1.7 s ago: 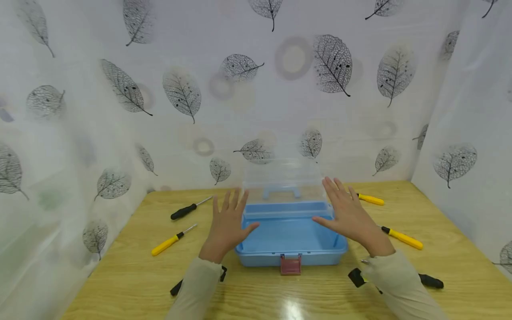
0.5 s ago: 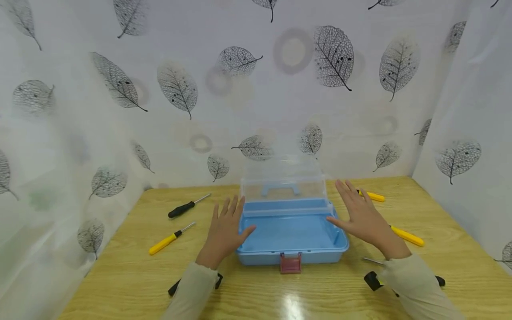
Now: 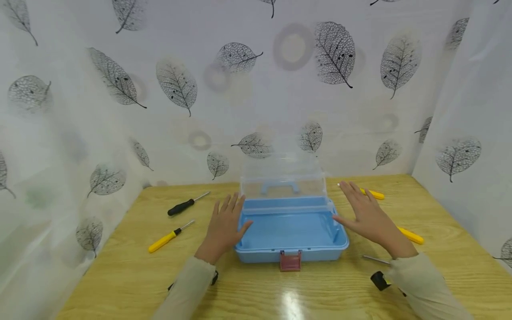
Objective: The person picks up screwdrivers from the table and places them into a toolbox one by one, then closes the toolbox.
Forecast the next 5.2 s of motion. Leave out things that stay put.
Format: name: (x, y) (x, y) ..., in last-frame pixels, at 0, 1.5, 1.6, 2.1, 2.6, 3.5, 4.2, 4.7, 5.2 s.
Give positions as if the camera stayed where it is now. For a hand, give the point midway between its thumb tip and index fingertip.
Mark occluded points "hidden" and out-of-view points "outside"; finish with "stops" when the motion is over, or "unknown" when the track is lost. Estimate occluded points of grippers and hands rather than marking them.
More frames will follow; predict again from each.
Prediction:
left hand: (248, 209) (239, 223) (240, 225) (243, 231) stops

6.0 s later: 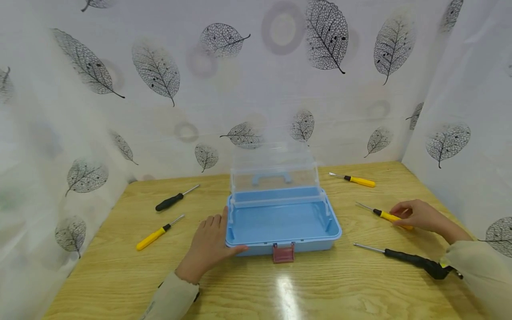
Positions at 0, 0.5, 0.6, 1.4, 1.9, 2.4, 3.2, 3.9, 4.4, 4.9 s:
yellow-handled screwdriver: (390, 217) (389, 217) (389, 217) (385, 214) (384, 210) (383, 207) (382, 196) (374, 180) (358, 175) (343, 173)
right hand: (391, 221) (393, 224) (393, 223) (390, 219) (388, 214) (387, 209) (387, 197) (380, 181) (363, 176) (348, 175)

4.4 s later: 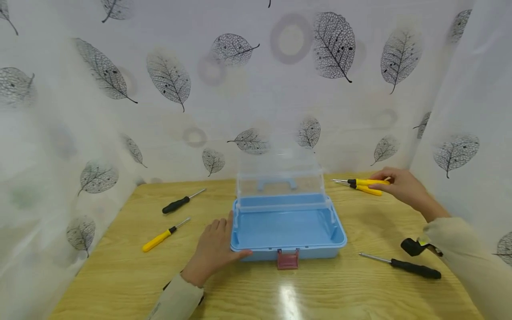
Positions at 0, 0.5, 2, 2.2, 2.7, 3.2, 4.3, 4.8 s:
yellow-handled screwdriver: (364, 182) (349, 180) (311, 180) (308, 182) (303, 188) (301, 189) (294, 190) (294, 190)
right hand: (369, 183) (354, 181) (315, 180) (312, 182) (306, 189) stops

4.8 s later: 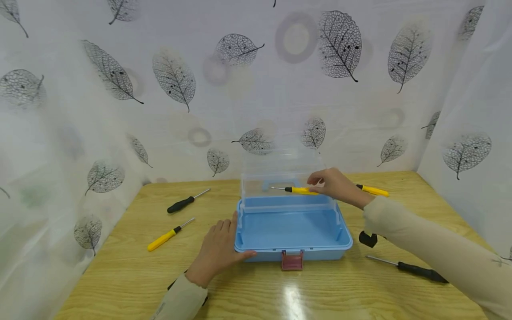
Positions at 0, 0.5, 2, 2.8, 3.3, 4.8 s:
right hand: (308, 189) (320, 173) (389, 169) (381, 175) (375, 180) (373, 191)

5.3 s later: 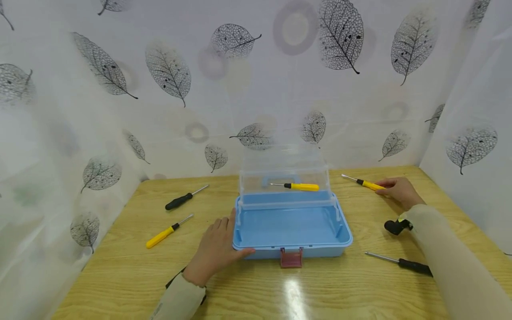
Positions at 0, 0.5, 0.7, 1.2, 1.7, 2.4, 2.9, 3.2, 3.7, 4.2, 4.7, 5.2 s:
yellow-handled flathead screwdriver: (368, 185) (367, 185) (368, 185) (369, 185) (371, 184) (372, 181) (373, 178) (373, 175) (374, 172) (368, 170) (358, 170) (335, 171)
right hand: (375, 188) (374, 188) (375, 187) (375, 187) (377, 186) (380, 184) (381, 180) (382, 178) (384, 175) (378, 172) (368, 172) (344, 171)

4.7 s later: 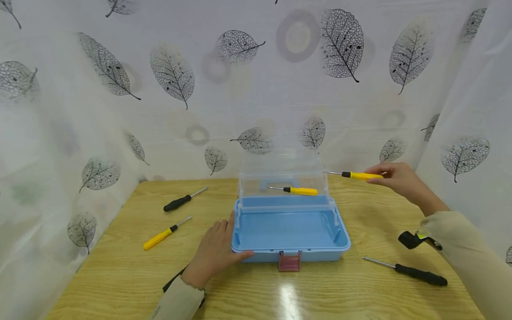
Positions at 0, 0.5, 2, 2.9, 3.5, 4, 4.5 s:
yellow-handled flathead screwdriver: (357, 175) (334, 175) (298, 193) (296, 197) (296, 199) stops
right hand: (366, 177) (344, 176) (305, 193) (308, 197) stops

